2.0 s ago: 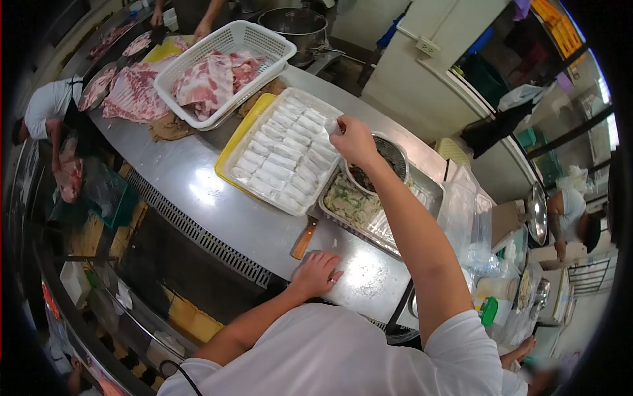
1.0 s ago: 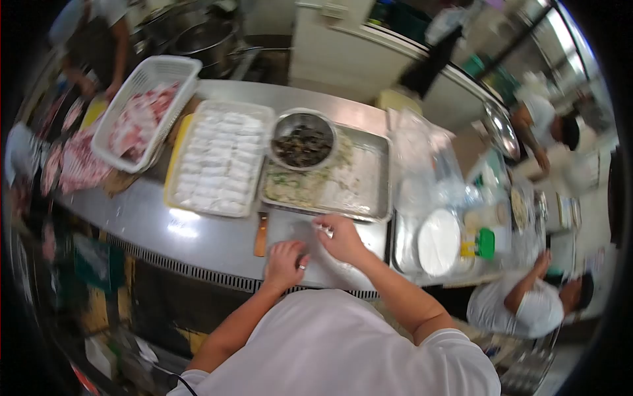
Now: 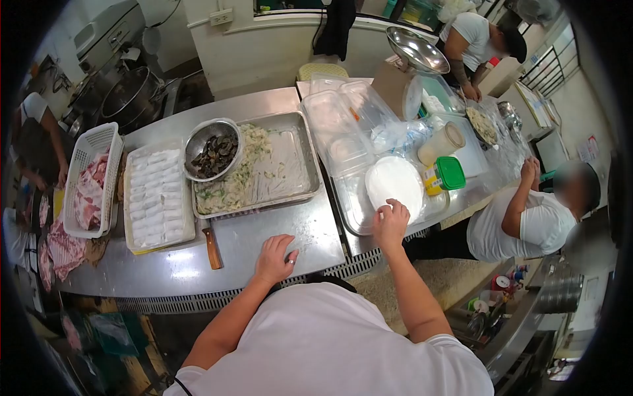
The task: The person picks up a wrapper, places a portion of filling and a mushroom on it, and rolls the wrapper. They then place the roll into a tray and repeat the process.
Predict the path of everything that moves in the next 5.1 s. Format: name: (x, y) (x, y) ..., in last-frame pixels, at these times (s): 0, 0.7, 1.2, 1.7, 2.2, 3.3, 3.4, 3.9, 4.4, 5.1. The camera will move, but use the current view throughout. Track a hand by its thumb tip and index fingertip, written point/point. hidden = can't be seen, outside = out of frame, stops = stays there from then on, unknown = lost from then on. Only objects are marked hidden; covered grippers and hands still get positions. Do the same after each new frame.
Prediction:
thin white spring roll wrapper: (394, 188) (276, 237) stops
portion of pale vegetable filling: hidden hidden hidden hidden (264, 159) (267, 186) (259, 188) (251, 200) (268, 230) (274, 249)
left hand: (295, 252)/(292, 238) (259, 267)/(265, 257) (263, 255)/(263, 247) (264, 257)/(265, 249) (266, 257)/(263, 247) (265, 257)/(262, 248) (266, 257)/(261, 249) (265, 258)/(261, 249) (266, 258)/(257, 247) (260, 258)/(258, 254)
right hand: (379, 215)/(380, 211) (303, 263)/(298, 256) (295, 252)/(293, 238) (312, 241)/(310, 223) (260, 153)/(263, 142) (270, 183)/(265, 177) (266, 187)/(261, 183) (249, 203)/(250, 201) (266, 233)/(268, 228) (284, 250)/(281, 248)

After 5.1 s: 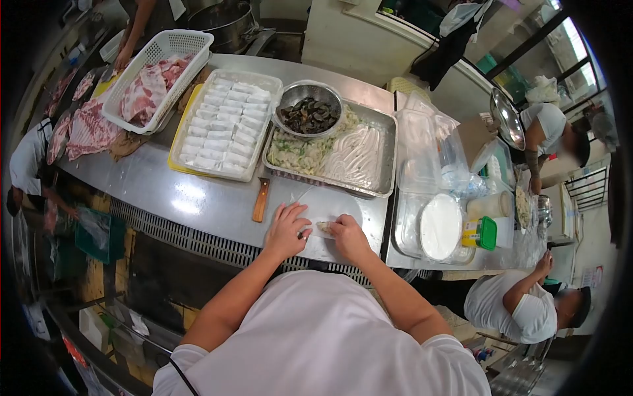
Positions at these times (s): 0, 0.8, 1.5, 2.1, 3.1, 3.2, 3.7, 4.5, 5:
right hand: (334, 233)/(331, 230) (347, 221)/(346, 215) (351, 123)/(348, 119) (349, 122)/(348, 119) (336, 228)/(337, 227) (338, 228)/(339, 227) (338, 233)/(342, 224) (297, 110)/(292, 105) (300, 128)/(291, 126)

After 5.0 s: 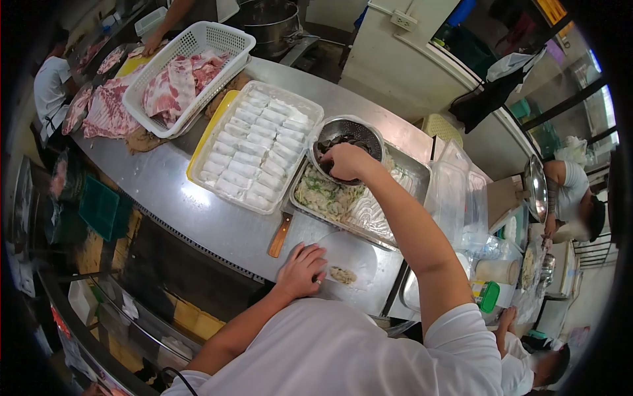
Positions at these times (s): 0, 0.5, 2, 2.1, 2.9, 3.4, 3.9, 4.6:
thin white spring roll wrapper: (349, 261) (349, 261) (349, 261) (349, 261) (349, 261) (346, 264) (349, 272) (344, 282)
dark mushroom slice: hidden (331, 157) (344, 274) (344, 275) (342, 274) (340, 277) hidden hidden
left hand: (322, 274)/(325, 263) (322, 274)/(324, 263) (321, 275)/(324, 263) (321, 274)/(324, 263) (319, 262)/(311, 259) (326, 280)/(320, 277) (331, 292)/(339, 284) (320, 308)/(339, 287)
right hand: (336, 170)/(326, 165) (344, 170)/(330, 164) (345, 279)/(346, 270) (347, 280)/(348, 275) (362, 276)/(364, 277) (354, 286)/(355, 287) (347, 290)/(349, 286) (344, 311)/(348, 292)

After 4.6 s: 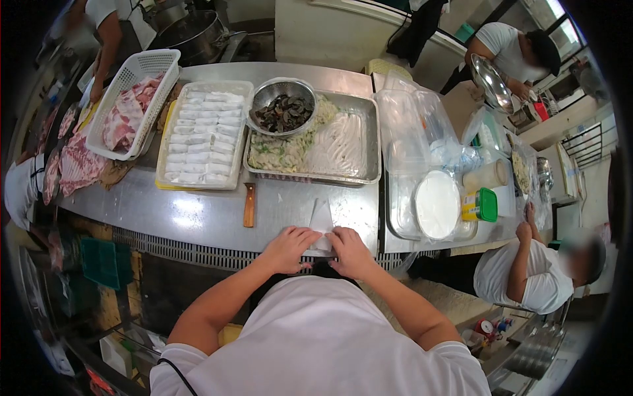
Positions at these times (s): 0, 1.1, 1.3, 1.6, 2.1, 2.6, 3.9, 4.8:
thin white spring roll wrapper: (320, 228) (323, 226) (321, 228) (323, 223) (326, 224) (326, 225) (327, 225) (324, 210)
left hand: (310, 263)/(319, 235) (320, 236)/(321, 227) (317, 237)/(319, 229) (318, 225)/(320, 219) (321, 233)/(326, 219) (320, 234)/(325, 221) (322, 232)/(325, 220) (322, 212)/(324, 199)
right hand: (334, 258)/(329, 236) (329, 241)/(329, 235) (329, 240)/(329, 232) (330, 232)/(330, 225) (347, 199)/(359, 180) (316, 192)/(317, 174) (343, 231)/(335, 211) (330, 219)/(332, 202)

